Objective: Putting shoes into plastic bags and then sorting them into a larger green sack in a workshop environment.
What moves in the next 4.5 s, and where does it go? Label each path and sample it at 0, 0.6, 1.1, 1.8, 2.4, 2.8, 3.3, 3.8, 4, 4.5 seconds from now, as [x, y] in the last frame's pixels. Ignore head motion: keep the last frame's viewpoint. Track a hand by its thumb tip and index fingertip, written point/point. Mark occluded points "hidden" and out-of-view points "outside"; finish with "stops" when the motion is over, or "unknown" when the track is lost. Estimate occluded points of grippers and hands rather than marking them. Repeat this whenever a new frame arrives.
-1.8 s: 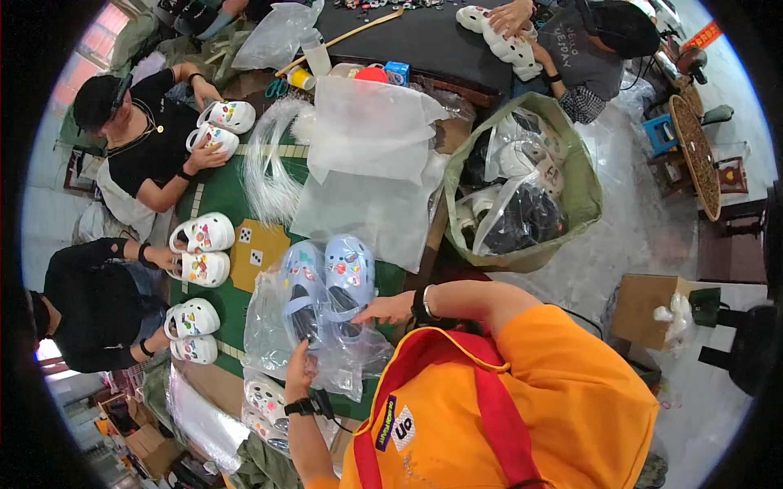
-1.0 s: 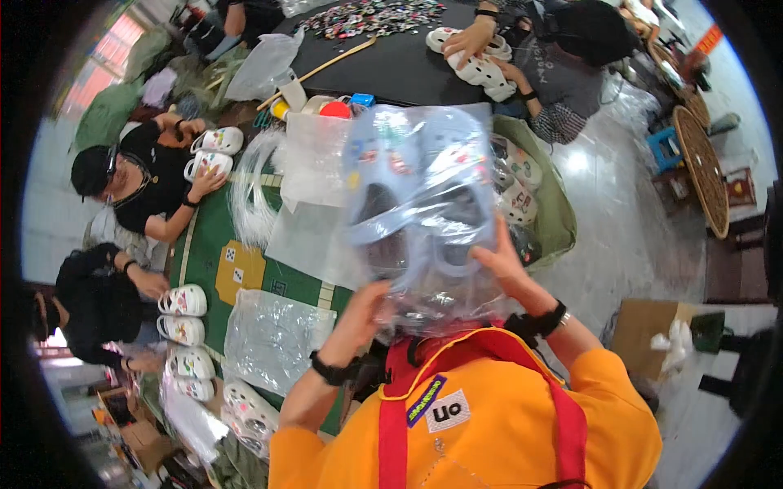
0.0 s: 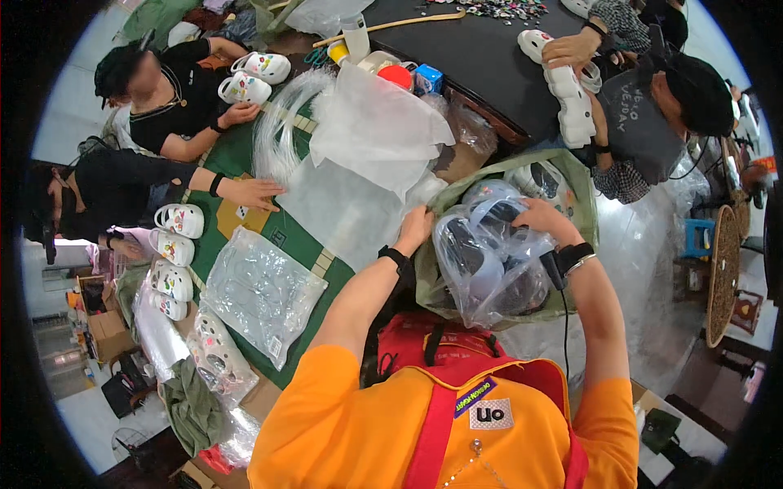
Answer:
bagged pair of blue clogs: [487, 241] [491, 267] [490, 236] [488, 228] [481, 228] stops
clear plastic bag with barcode: [262, 293] [262, 293] [262, 293] [262, 293] [262, 293] [261, 288] [242, 304] [254, 292] [261, 291] [271, 285]
left hand: [433, 213]/[426, 213] [447, 234]/[446, 235] [416, 210]/[415, 209] [403, 233]/[402, 223] [336, 323]/[329, 310] [298, 325]/[297, 318] [277, 327]/[278, 328] [245, 371]/[246, 383] [245, 380]/[259, 384] [207, 379]/[211, 376]
right hand: [515, 221]/[517, 205] [502, 221]/[509, 205] [463, 262]/[460, 234] [473, 282]/[460, 263] [459, 235]/[451, 217] [311, 306]/[302, 296] [293, 312]/[283, 315] [289, 268]/[287, 262] [303, 267]/[300, 259] [330, 284]/[328, 275]

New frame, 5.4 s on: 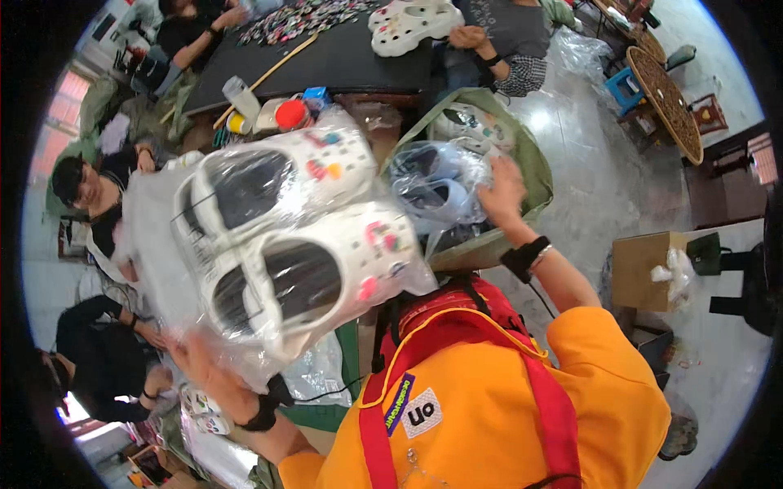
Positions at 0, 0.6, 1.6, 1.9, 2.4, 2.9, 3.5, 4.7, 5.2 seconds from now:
large green sack: [471, 177] [452, 183] [451, 185] [454, 184] [453, 193] [425, 173] stops
clear plastic bag with barcode: [316, 373] [316, 373] [316, 373] [316, 373] [316, 373] [316, 373] [262, 382] [271, 338] [277, 339]
bagged white clogs with pink charms: [288, 238] [480, 177] [468, 170] [465, 154] stops
pair of white platform clogs with charms: [414, 24] [414, 24] [414, 24] [414, 24] [414, 24] [414, 24] [414, 24] [414, 24] [299, 203]
left hand: [193, 356]/[181, 329] [452, 178]/[444, 174] [521, 213]/[522, 206] [492, 219]/[501, 206] [403, 291]/[401, 285] [345, 364]/[340, 360] [339, 357]/[334, 353] [339, 376]/[333, 368] [343, 376]/[342, 375]
right hand: [483, 185]/[493, 159] [535, 183]/[530, 183] [541, 182]/[537, 183] [538, 184]/[533, 184] [522, 178]/[528, 154] [386, 249]/[368, 231] [342, 351]/[327, 354] [284, 270]/[276, 271] [290, 217]/[279, 204]

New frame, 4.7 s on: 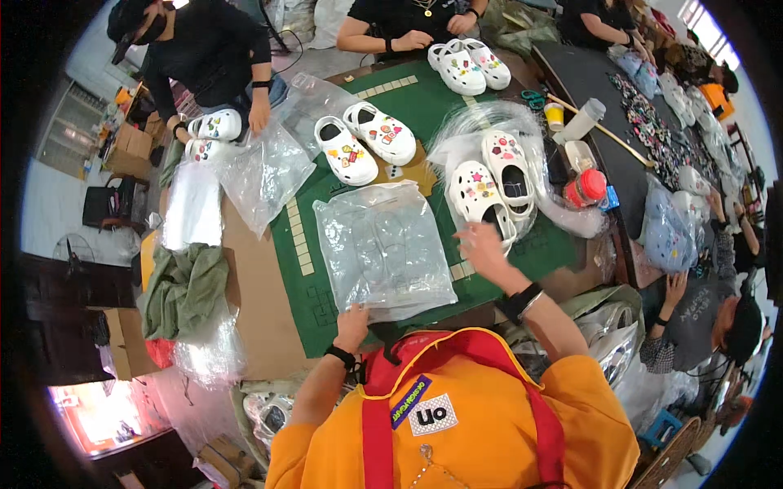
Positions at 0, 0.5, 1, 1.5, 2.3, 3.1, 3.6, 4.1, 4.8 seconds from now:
clear plastic bag with barcode: [383, 248] [382, 253] [382, 250] [353, 266] [353, 266] [382, 243] [373, 247] [366, 261] [345, 250]
pair of white platform clogs with charms: [493, 189] [496, 195] [502, 176] [390, 233] [346, 281] [350, 275] [325, 275] [302, 321] [369, 329]
left hand: [362, 319]/[367, 309] [364, 323]/[363, 319] [381, 331]/[382, 323] [394, 280]/[365, 252] [360, 314]/[343, 305] [364, 279]/[351, 289] [317, 297]/[318, 297] [289, 346]/[288, 328] [348, 332]/[350, 328]
right hand: [467, 246]/[462, 237] [501, 217]/[509, 200] [525, 174]/[524, 170] [426, 232]/[430, 228] [411, 284]/[408, 265] [440, 298]/[438, 295] [438, 282]/[425, 277] [416, 284]/[400, 270] [415, 274]/[389, 260]

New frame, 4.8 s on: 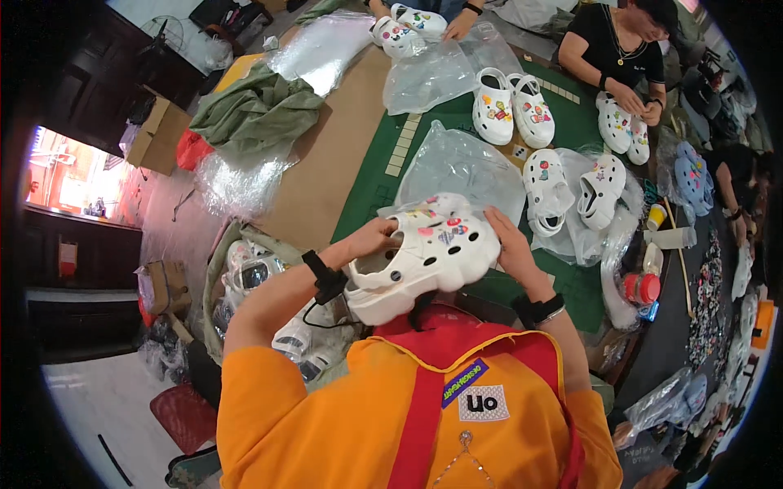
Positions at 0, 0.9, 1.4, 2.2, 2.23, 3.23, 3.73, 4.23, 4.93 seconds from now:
clear plastic bag with barcode: [459, 175] [469, 179] [471, 179] [463, 199] [462, 197] [433, 207] [432, 207] [434, 204] [455, 206]
pair of white platform clogs with charms: [422, 254] [432, 230] [443, 234] [473, 174] [469, 175] [443, 187] [441, 189] [441, 190] [459, 187]
left hand: [400, 244]/[403, 242] [428, 248]/[423, 240] [392, 226]/[393, 214] [401, 155]/[402, 152] [404, 151]/[406, 149] [361, 235]/[360, 224] [455, 287]/[466, 276] [448, 278]/[453, 276] [415, 210]/[392, 193]
right hand: [497, 238]/[489, 210] [472, 269]/[467, 252] [479, 268]/[485, 262] [537, 194]/[536, 192] [537, 195]/[537, 192] [475, 281]/[471, 279] [471, 279]/[470, 269] [476, 278]/[479, 264] [476, 249]/[496, 243]

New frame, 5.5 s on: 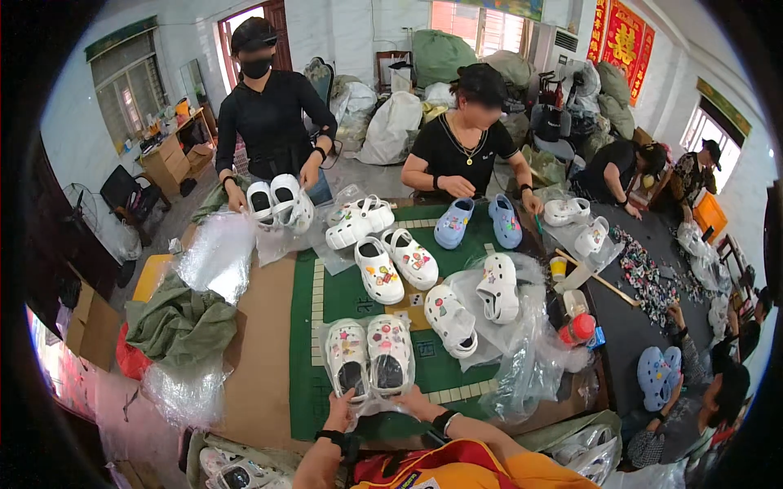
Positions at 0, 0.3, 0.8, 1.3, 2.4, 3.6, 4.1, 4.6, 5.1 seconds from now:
clear plastic bag with barcode: [368, 364] [365, 362] [345, 375] [261, 424] [265, 487] outside outside stops
pair of white platform clogs with charms: [368, 356] [366, 354] [342, 366] [250, 418] [252, 485] outside outside stops
large green sack: [239, 465] [239, 465] [239, 465] [239, 465] outside outside [243, 459] stops
left hand: [352, 390]/[341, 390] [342, 388]/[335, 387] [320, 411]/[333, 408] outside/[273, 480] outside outside [276, 487]/[267, 472] [360, 431]/[356, 415] [375, 395]/[373, 384]
right hand: [392, 399]/[395, 391] [393, 396]/[391, 396] [376, 409]/[372, 405] [306, 477]/[289, 453] [334, 473]/[331, 471] [312, 477]/[304, 465] unknown

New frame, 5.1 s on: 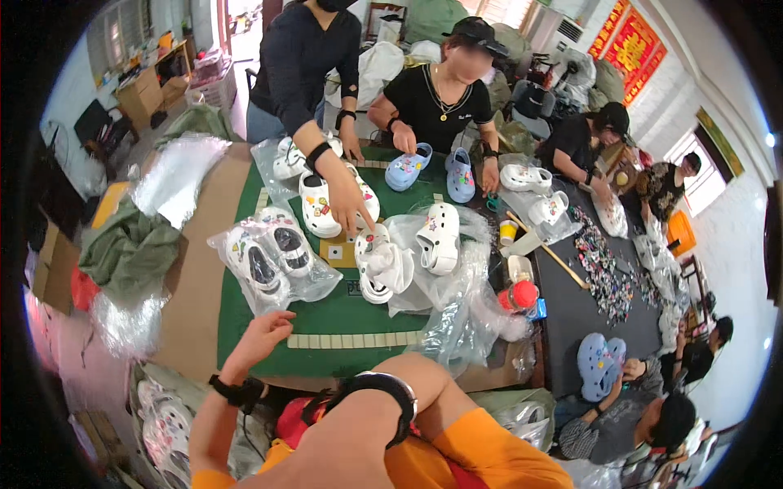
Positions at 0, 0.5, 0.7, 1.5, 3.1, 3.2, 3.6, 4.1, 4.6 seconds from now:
white clogs with colorful charms and clear bag: [272, 254] [272, 254] [274, 261] [274, 261] [271, 264] stops
left hand: [289, 329]/[291, 318] [291, 320]/[290, 305] [298, 330]/[297, 316] [281, 306]/[281, 287] [285, 304]/[295, 295] [283, 305]/[293, 296] [254, 336]/[256, 327] [322, 327]/[327, 336] [320, 319]/[321, 327]

